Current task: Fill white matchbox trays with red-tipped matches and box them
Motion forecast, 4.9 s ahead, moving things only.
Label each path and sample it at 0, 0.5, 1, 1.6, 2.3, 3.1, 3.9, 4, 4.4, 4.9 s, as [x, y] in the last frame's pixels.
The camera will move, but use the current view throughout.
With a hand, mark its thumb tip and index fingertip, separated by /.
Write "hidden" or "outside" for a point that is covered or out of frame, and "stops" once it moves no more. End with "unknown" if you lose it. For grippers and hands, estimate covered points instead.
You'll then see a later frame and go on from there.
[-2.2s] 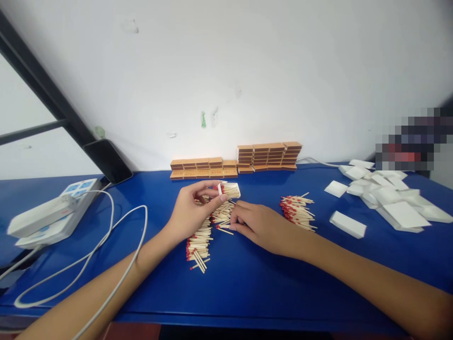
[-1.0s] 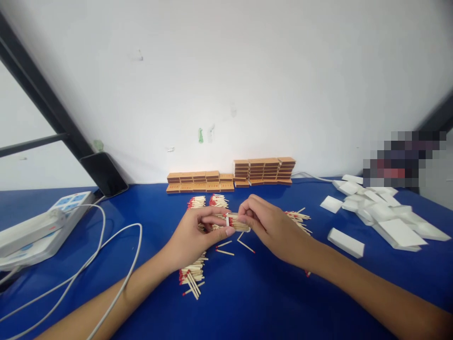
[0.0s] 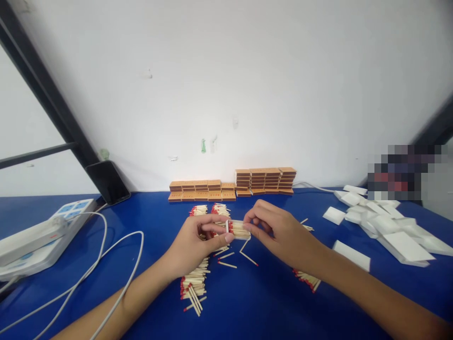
white matchbox tray: [239, 230] [228, 217] [231, 219] [232, 219] stops
pair of red-tipped matches: [247, 256] [246, 254] [242, 249] [247, 245] [249, 248] [251, 243] [252, 246] [251, 241] [248, 221] [241, 230]
left hand: [237, 236]/[231, 222] [228, 224]/[221, 213] [229, 227]/[224, 213] [231, 226]/[224, 213] [231, 228]/[225, 213] stops
right hand: [246, 223]/[247, 229] [246, 242]/[251, 246] [249, 251]/[250, 249] [248, 246]/[261, 252] [253, 245]/[259, 248] [254, 240]/[261, 244] [258, 240]/[262, 246] [257, 235]/[262, 241] [255, 219]/[259, 223] [247, 228]/[252, 232]

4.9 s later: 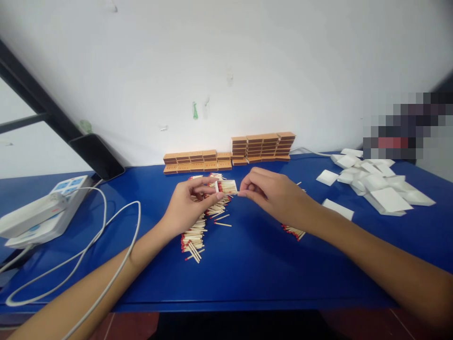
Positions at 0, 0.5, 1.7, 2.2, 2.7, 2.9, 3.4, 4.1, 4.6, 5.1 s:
white matchbox tray: [226, 187] [223, 183] [227, 188] [233, 194] stops
red-tipped match: [223, 224] [220, 231] [237, 188] stops
left hand: [227, 194]/[220, 181] [223, 190]/[215, 179] [226, 195]/[220, 182] [231, 202]/[225, 187] stops
right hand: [240, 192]/[244, 195] [225, 229]/[231, 233] [242, 187]/[246, 190] stops

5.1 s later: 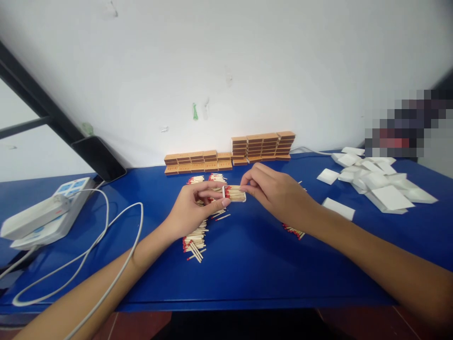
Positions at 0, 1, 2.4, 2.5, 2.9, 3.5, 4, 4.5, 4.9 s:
white matchbox tray: [234, 193] [223, 180] [223, 183] [223, 182] [224, 183] [226, 186] [235, 194] [222, 180] [225, 183]
few red-tipped matches: hidden [221, 218] [223, 223] [222, 222] [222, 223] [233, 194] [235, 190] hidden hidden
left hand: [232, 201]/[226, 186] [224, 188]/[215, 176] [224, 189]/[217, 179] [225, 189]/[217, 179] [225, 190]/[218, 180] [226, 192]/[220, 181] [232, 202]/[228, 188] [223, 188]/[215, 176] [225, 190]/[217, 179]
right hand: [242, 185]/[246, 189] [229, 215]/[225, 214] [228, 222]/[232, 222] [227, 223]/[231, 222] [227, 222]/[230, 222] [239, 192]/[243, 195] [239, 190]/[242, 193] [230, 213]/[230, 213] [226, 219]/[231, 221]

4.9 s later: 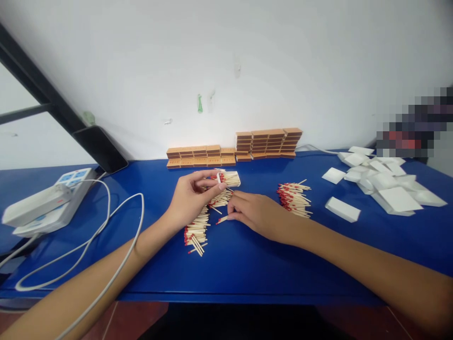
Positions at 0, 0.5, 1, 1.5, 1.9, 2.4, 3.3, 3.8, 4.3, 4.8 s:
white matchbox tray: [229, 178] [230, 181] [235, 185] [241, 192] [241, 192] [241, 192] [240, 193] [240, 191] [239, 186] [235, 182]
few red-tipped matches: [223, 220] [238, 181] [237, 182] hidden hidden hidden hidden hidden hidden hidden
left hand: [229, 186]/[220, 174] [230, 188]/[223, 176] [235, 192]/[228, 181] [236, 198]/[233, 184] [238, 200]/[234, 185] [238, 200]/[234, 185] [238, 201]/[234, 186] [237, 197]/[233, 184] [236, 194]/[230, 182] [232, 188]/[225, 177]
right hand: [228, 215]/[233, 217] [245, 179]/[248, 183] [245, 184]/[245, 187] [240, 186]/[242, 182] [241, 185]/[241, 189] [242, 184]/[239, 184] [244, 190]/[246, 193] [244, 187]/[244, 190] [249, 176]/[249, 180] [266, 158]/[270, 163]

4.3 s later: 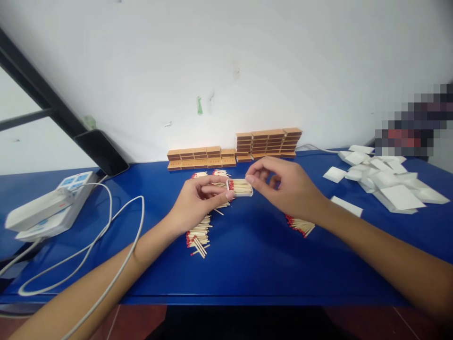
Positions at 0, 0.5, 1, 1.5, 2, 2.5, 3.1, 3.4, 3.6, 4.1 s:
white matchbox tray: [240, 187] [236, 182] [231, 180] [225, 175] [223, 174] [229, 179] [227, 179] [222, 186] stops
orange matchbox sleeve: [244, 134] [244, 134] [244, 135] [250, 130] [263, 180] [252, 178] [248, 176] [243, 182] [242, 180] [239, 181]
left hand: [237, 194]/[231, 183] [233, 189]/[226, 178] [229, 186]/[222, 176] [225, 182]/[220, 175] [224, 181]/[216, 174] [229, 185]/[222, 175] [227, 183]/[221, 175] [228, 186]/[222, 178] [229, 187]/[224, 182] [227, 183]/[222, 180]
right hand: [249, 177]/[249, 180] [266, 159]/[270, 163] [245, 145]/[247, 138] [250, 138]/[253, 140] [259, 188]/[260, 179] [249, 189]/[246, 176] [246, 187]/[242, 172] [242, 194]/[236, 179] [242, 195]/[235, 178] [240, 191]/[233, 176]

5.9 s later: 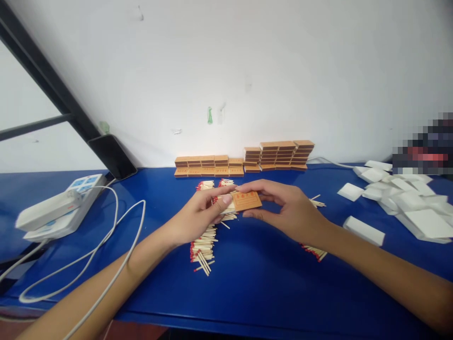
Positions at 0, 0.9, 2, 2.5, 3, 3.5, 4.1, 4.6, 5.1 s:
white matchbox tray: [226, 202] [229, 200] [238, 218] hidden hidden hidden hidden hidden hidden
orange matchbox sleeve: [247, 201] [247, 199] [247, 215] [236, 158] stops
white matchbox tray: [350, 192] [350, 192] [350, 192] [350, 192] [348, 192] [347, 193] [247, 212] stops
left hand: [238, 198]/[242, 189] [231, 190]/[240, 190] [240, 212]/[254, 203] [215, 179]/[213, 174] [216, 182]/[218, 183] [223, 192]/[223, 194] [247, 230]/[247, 200] [239, 218]/[242, 199] [238, 220]/[242, 200]
right hand: [243, 214]/[239, 194] [244, 209]/[241, 190] [241, 229]/[234, 201] [235, 162]/[237, 158] [251, 146]/[251, 146] [327, 186]/[354, 191] [257, 220]/[258, 227] unknown

